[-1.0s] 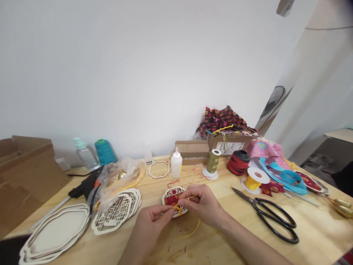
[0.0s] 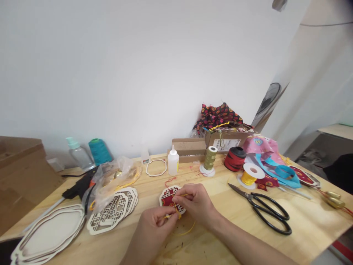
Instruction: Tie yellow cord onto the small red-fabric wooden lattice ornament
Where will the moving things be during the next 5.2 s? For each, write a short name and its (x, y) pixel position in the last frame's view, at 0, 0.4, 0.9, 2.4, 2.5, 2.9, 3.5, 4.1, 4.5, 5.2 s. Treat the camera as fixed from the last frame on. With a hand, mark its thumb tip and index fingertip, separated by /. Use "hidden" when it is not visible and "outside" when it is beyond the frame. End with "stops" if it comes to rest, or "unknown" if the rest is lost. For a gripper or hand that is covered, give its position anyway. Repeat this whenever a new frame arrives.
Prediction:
length of yellow cord: (177, 210) (179, 212) (178, 211) (178, 205) (178, 204) (173, 205) (174, 205) (171, 205) (169, 204) (174, 207)
left hand: (179, 213)/(183, 215) (180, 211)/(184, 202) (179, 212)/(181, 212) (178, 202)/(181, 211) unknown
right hand: (173, 198)/(173, 201) (172, 198)/(173, 200) (174, 193)/(175, 196) (180, 189)/(182, 197) (182, 188)/(182, 198) (176, 209)/(166, 208) (175, 208)/(174, 206) (175, 207)/(175, 207) (175, 208)/(171, 213) (205, 187)/(211, 225)

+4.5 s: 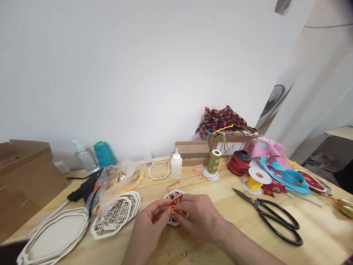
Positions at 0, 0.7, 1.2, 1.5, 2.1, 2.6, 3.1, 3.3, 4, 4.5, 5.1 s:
red-fabric wooden lattice ornament: (175, 207) (177, 207) (176, 207) (176, 206) (175, 206) (175, 207) (174, 206) (174, 207) (179, 215) stops
length of yellow cord: (173, 209) (178, 213) (176, 212) (178, 209) (179, 210) (177, 210) (178, 209) (179, 211) (184, 219) (182, 221) (180, 224)
left hand: (174, 209)/(175, 202) (176, 212)/(174, 202) (178, 213)/(180, 207) (177, 211)/(181, 208) (177, 209)/(180, 207) (176, 208)/(179, 206) (176, 209)/(179, 203) (178, 212)/(181, 204) (185, 218)/(187, 217) (184, 220)/(185, 221) (178, 220)/(182, 221)
right hand: (179, 214)/(175, 218) (210, 193)/(217, 233) (179, 214)/(177, 216) (182, 204)/(181, 205) (184, 196)/(183, 201) (183, 198)/(181, 203) (184, 196)/(184, 203) (185, 192)/(184, 198) (182, 196)/(182, 203) (182, 197)/(181, 203) (179, 201)/(180, 207)

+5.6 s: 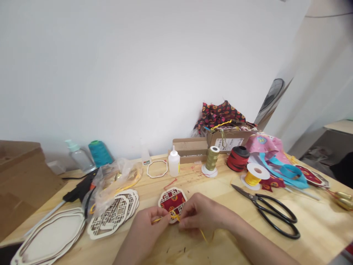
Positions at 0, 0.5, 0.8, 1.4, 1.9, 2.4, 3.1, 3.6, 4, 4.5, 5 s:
length of yellow cord: (175, 216) (174, 211) (174, 210) (177, 207) (175, 208) (170, 208) (170, 207) (170, 208) (174, 208) (175, 212) (175, 205)
left hand: (171, 213)/(172, 219) (173, 215)/(176, 218) (172, 214)/(175, 218) (175, 211)/(178, 216) (175, 214)/(179, 221) (173, 207)/(174, 223) (170, 207)/(170, 203) (172, 209)/(170, 204) (173, 209)/(168, 202) (174, 213)/(172, 208) (172, 210)/(176, 204)
right hand: (181, 227)/(181, 231) (177, 206)/(178, 213) (178, 203)/(180, 211) (183, 195)/(174, 196) (177, 203)/(167, 200) (175, 214)/(168, 216) (177, 211)/(172, 212) (171, 209)/(167, 213) (194, 202)/(193, 210) (177, 216)/(177, 210) (183, 196)/(181, 199)

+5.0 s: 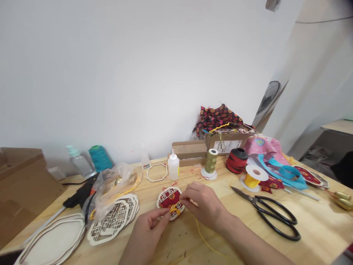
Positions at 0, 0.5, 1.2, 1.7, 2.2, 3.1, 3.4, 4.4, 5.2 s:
red-fabric wooden lattice ornament: (170, 202) (169, 203) (167, 202) (171, 208) (172, 212) (171, 213) (172, 213) (171, 212) (170, 209)
length of yellow cord: (175, 208) (173, 208) (171, 208) (175, 213) (176, 216) (177, 217) (175, 216) (180, 221) (178, 219)
left hand: (173, 213)/(176, 208) (172, 210)/(176, 205) (170, 209)/(172, 207) (176, 212)/(178, 213) (176, 212)/(177, 210) (177, 215)/(179, 212) (175, 213)/(177, 212) (179, 214)/(180, 222) (176, 218)/(176, 233)
right hand: (183, 200)/(181, 203) (181, 197)/(179, 201) (184, 191)/(183, 197) (187, 185)/(185, 191) (186, 185)/(184, 192) (187, 184)/(185, 191) (187, 182)/(187, 189) (189, 187)/(190, 196) (185, 228)/(182, 241)

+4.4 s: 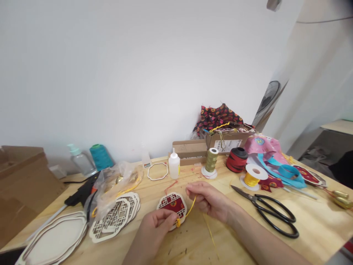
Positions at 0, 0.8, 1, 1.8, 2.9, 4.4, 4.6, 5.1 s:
red-fabric wooden lattice ornament: (172, 211) (171, 208) (167, 200) stops
length of yellow cord: (181, 219) (179, 217) (176, 210) (168, 212) (169, 209) (174, 206) stops
left hand: (180, 213)/(181, 220) (177, 216)/(177, 231) (175, 215)/(175, 228) (173, 213)/(175, 222) (171, 211)/(170, 200) (171, 209)/(172, 207) (171, 208)/(173, 208) (173, 208)/(173, 210)
right hand: (189, 186)/(191, 194) (186, 226)/(182, 239) (184, 216)/(179, 226) (176, 217)/(166, 216) (176, 210)/(169, 216) (182, 195)/(179, 199) (183, 191)/(180, 195) (181, 191)/(180, 196)

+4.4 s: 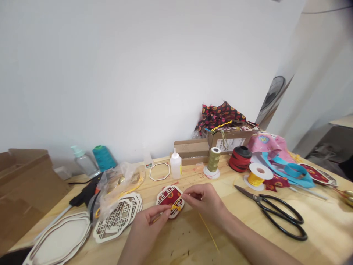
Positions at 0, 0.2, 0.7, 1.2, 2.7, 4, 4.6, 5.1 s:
length of yellow cord: (175, 207) (175, 207) (175, 207) (176, 208) (182, 211) (174, 209) stops
left hand: (172, 209)/(174, 207) (173, 208)/(175, 208) (174, 209)/(175, 210) (174, 210)/(175, 211) (181, 216)/(184, 232) (173, 208)/(176, 205) (174, 208)/(177, 203) (172, 207)/(174, 207)
right hand: (184, 195)/(181, 199) (185, 191)/(181, 196) (183, 191)/(181, 196) (185, 189)/(185, 195) (183, 187)/(183, 192) (176, 205)/(173, 209) (178, 203)/(177, 206) (174, 209)/(175, 211)

